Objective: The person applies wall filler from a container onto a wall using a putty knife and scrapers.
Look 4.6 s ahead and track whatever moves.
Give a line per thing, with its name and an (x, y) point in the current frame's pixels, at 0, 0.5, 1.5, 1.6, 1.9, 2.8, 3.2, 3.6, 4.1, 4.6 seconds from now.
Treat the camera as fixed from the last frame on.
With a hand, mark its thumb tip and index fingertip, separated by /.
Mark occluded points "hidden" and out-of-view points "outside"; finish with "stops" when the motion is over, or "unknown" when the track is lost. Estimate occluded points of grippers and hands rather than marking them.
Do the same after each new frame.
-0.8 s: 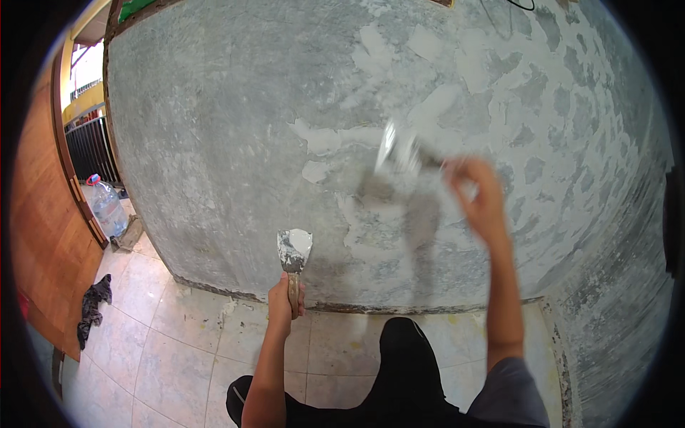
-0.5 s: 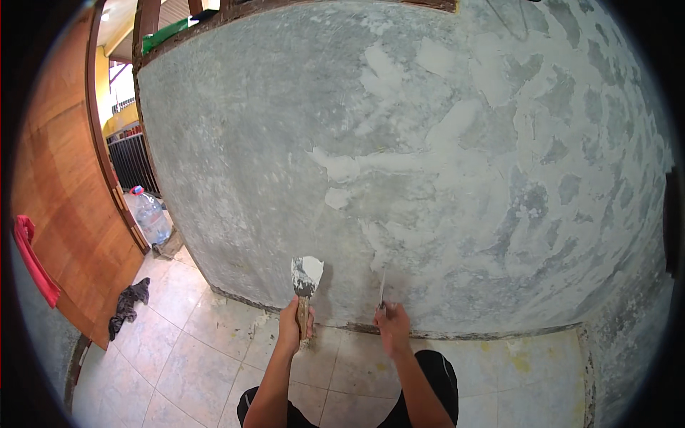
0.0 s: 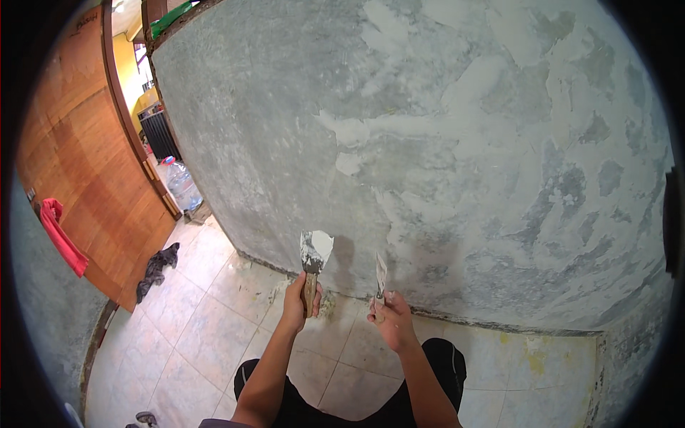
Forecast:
wide scraper with wooden handle: (314, 264) (278, 245) (282, 256) (274, 251) (258, 244) (259, 241) (259, 246) (280, 239) (288, 252) (279, 248)
narrow putty knife: (381, 285) (359, 263) (354, 237) (351, 230) (347, 223) (338, 211) (338, 244) (346, 265) (321, 264) (309, 260)
left hand: (300, 271)/(318, 290) (268, 255)/(290, 269) (268, 255)/(287, 275) (260, 252)/(280, 271) (248, 243)/(269, 261) (246, 247)/(266, 264) (247, 251)/(266, 267) (267, 244)/(284, 260) (276, 257)/(289, 272) (268, 255)/(282, 269)
right hand: (379, 305)/(381, 298) (363, 287)/(364, 284) (368, 247)/(370, 241) (365, 242)/(367, 237) (359, 232)/(358, 226) (352, 228)/(356, 227) (344, 259)/(345, 261) (335, 277)/(341, 275) (319, 281)/(330, 278) (306, 277)/(319, 275)

